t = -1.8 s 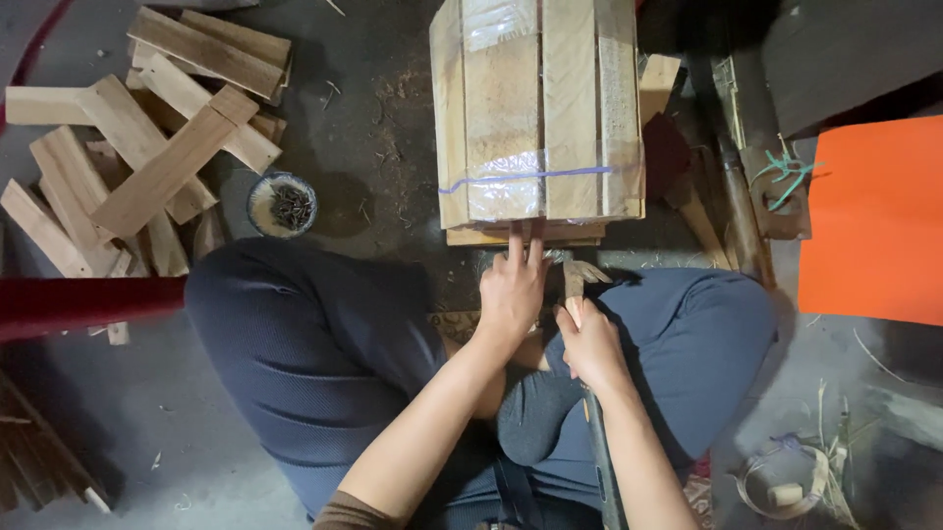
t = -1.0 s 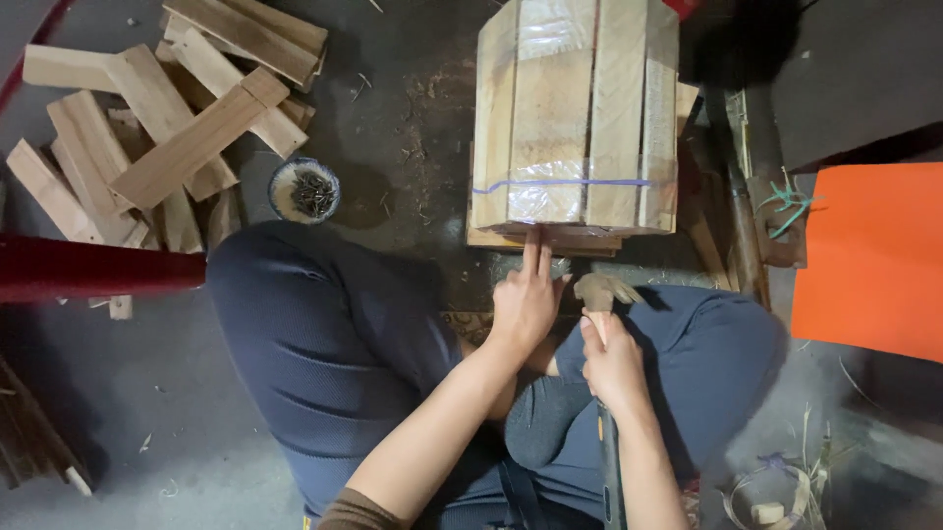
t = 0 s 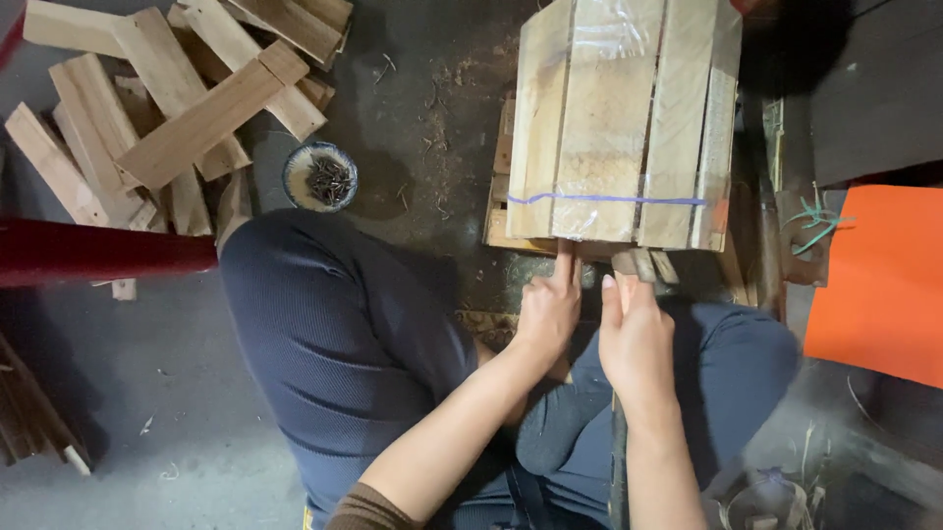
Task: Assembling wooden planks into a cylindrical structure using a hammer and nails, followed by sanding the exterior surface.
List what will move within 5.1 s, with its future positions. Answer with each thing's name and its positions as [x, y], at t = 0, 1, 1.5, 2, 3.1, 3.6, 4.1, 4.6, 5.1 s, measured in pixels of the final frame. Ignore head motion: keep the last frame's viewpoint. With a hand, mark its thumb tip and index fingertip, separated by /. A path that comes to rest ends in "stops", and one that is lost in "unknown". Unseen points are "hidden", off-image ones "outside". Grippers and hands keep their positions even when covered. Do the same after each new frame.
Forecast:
right hand: [606, 274]/[616, 290] [605, 277]/[609, 282] [605, 274]/[610, 278] [605, 274]/[607, 285] [592, 277]/[598, 284] [592, 270]/[599, 280] [592, 271]/[599, 280] [591, 273]/[597, 285] [600, 272]/[605, 282]

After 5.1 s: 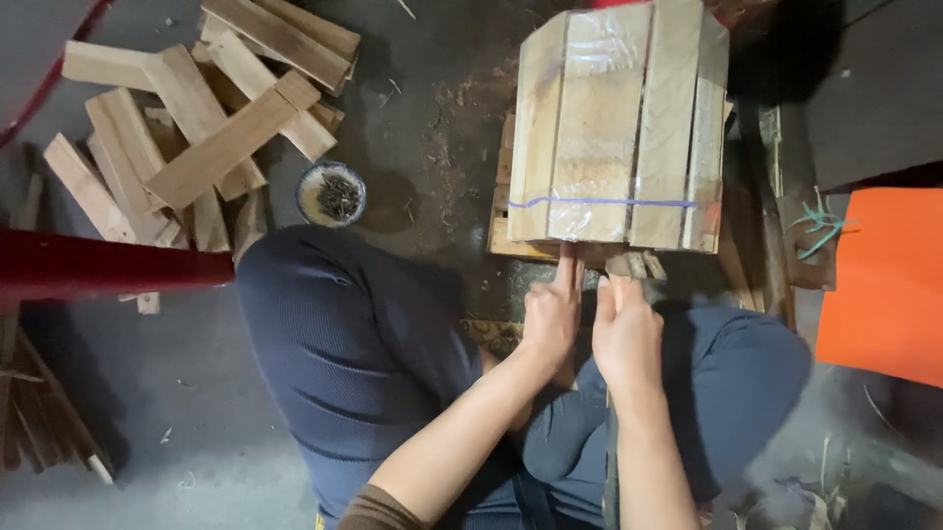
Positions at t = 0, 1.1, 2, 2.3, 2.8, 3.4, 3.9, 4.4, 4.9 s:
wooden plank cylinder: [619, 128] [623, 139] [561, 114] [554, 124] [532, 114] [540, 119] [556, 132] [573, 138] [605, 131]
claw hammer: [614, 386] [603, 419] [583, 426] stops
left hand: [553, 288]/[578, 244] [557, 272]/[544, 265] [486, 228]/[471, 167] [485, 223]/[478, 183] [511, 233]/[510, 218] [506, 221]/[500, 213] [491, 226]/[485, 219] [492, 229]/[501, 233] [508, 229]/[493, 160]
right hand: [603, 281]/[610, 291] [572, 351]/[584, 349] [538, 344]/[559, 310] [542, 338]/[567, 310] [541, 339]/[564, 310] [535, 353]/[557, 317] [610, 290]/[627, 264] [600, 301]/[622, 271] [569, 286]/[577, 269]

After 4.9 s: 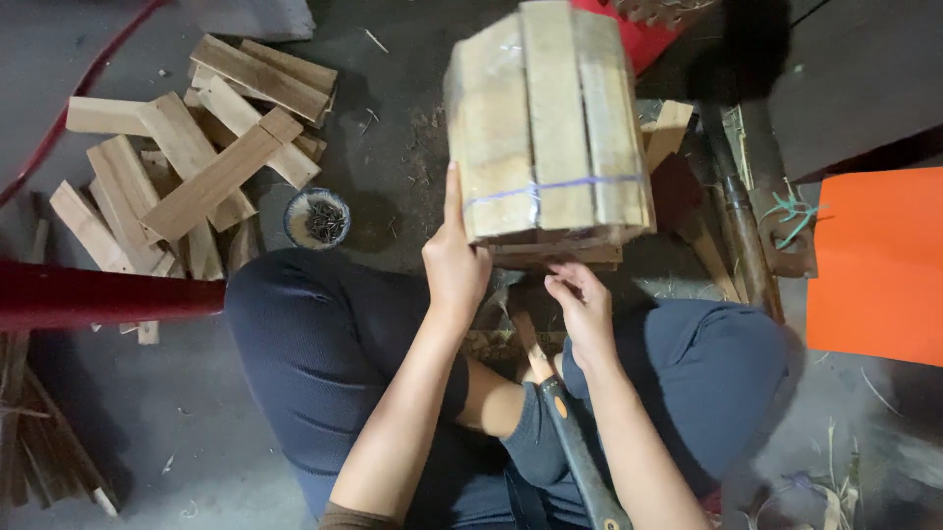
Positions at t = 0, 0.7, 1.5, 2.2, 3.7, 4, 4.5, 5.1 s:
wooden plank cylinder: [548, 127] [571, 137] [562, 138] [566, 135] [573, 141] stops
claw hammer: [560, 406] [564, 413] [606, 422] [601, 382] [601, 374] [595, 373] [598, 378] [608, 384]
left hand: [471, 225]/[447, 162] [506, 245]/[457, 177] [537, 303]/[530, 277] [560, 291]/[552, 255] [547, 294]/[556, 255] stops
right hand: [545, 279]/[552, 263] [531, 359]/[540, 315] [581, 371]/[589, 330] [567, 300]/[590, 273] [569, 280]/[576, 270] [561, 277]/[571, 264] [568, 286]/[579, 272] [582, 303]/[594, 298]

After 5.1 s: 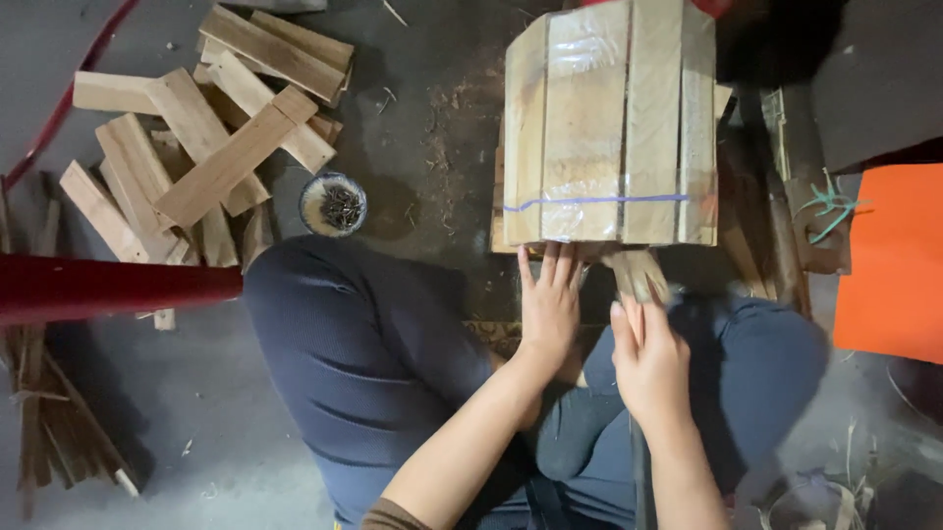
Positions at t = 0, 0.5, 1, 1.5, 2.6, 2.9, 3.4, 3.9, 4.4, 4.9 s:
wooden plank cylinder: [610, 124] [612, 122] [615, 120] [543, 136] [560, 133] [569, 120] [593, 132] [596, 128] [596, 129] [604, 123]
claw hammer: [639, 395] [610, 410] [578, 407] [611, 410] [611, 410] [611, 410] [593, 409] [633, 427] [650, 411] [639, 399]
left hand: [568, 291]/[580, 252] [531, 260]/[487, 233] [520, 224]/[498, 177] [508, 271]/[524, 265] [517, 245]/[495, 229] [513, 243]/[484, 210] [512, 237]/[490, 190] [513, 248]/[488, 183] [574, 290]/[569, 265] [591, 290]/[584, 253]
right hand: [613, 306]/[626, 300] [579, 364]/[585, 319] [544, 344]/[550, 316] [655, 349]/[685, 313] [627, 289]/[636, 272] [600, 240]/[595, 241] [547, 360]/[564, 333] [607, 369]/[592, 337] [618, 329]/[637, 304] [608, 307]/[630, 283]

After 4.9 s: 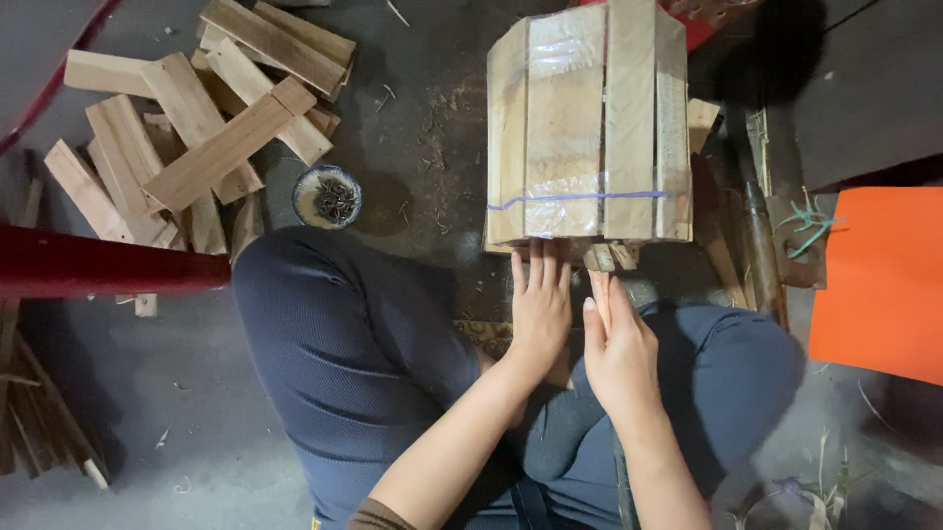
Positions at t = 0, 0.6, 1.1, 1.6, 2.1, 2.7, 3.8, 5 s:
claw hammer: [614, 386] [611, 372] [614, 375] [617, 377] [613, 377] [617, 379] [612, 381] [558, 420]
left hand: [570, 289]/[565, 253] [566, 289]/[568, 251] [562, 290]/[566, 249] [558, 289]/[566, 247] [567, 292]/[567, 251] [563, 288]/[565, 249] [560, 288]/[563, 250] [511, 238]/[489, 185]
right hand: [586, 303]/[608, 281] [577, 288]/[594, 257] [585, 291]/[602, 261] [595, 296]/[616, 266] [579, 288]/[598, 258] [591, 299]/[611, 269] [588, 298]/[606, 266] [539, 362]/[555, 318]

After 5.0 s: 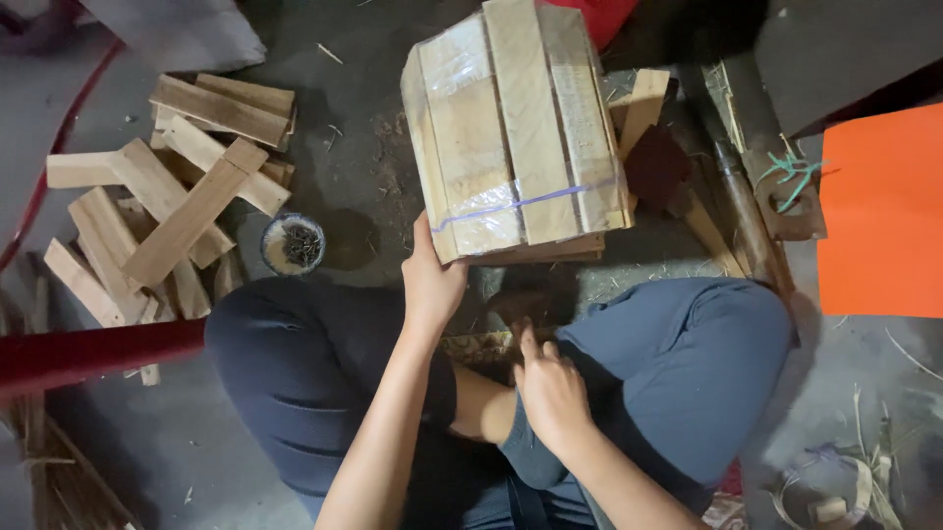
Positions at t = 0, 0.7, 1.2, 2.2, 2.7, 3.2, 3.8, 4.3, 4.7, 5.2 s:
wooden plank cylinder: [516, 135] [429, 137] [423, 158] outside stops
claw hammer: [558, 424] [551, 415] [536, 407] [536, 407] [536, 407] [551, 400] [584, 450] [615, 433] [664, 441] [792, 343]
left hand: [462, 255]/[431, 207] [427, 265]/[436, 269] [431, 287]/[444, 284] [275, 21]/[280, 34] [266, 91]/[283, 91] [346, 336]/[305, 301] [249, 340]/[264, 334] [359, 469]/[377, 496] outside outside
right hand: [521, 369]/[532, 323] [517, 348]/[528, 309] [487, 345]/[533, 275] [555, 324]/[587, 281] [552, 320]/[566, 294] [509, 364]/[537, 359] [566, 405]/[561, 395] [599, 402]/[604, 366] [645, 412]/[640, 364] [725, 290]/[716, 225]

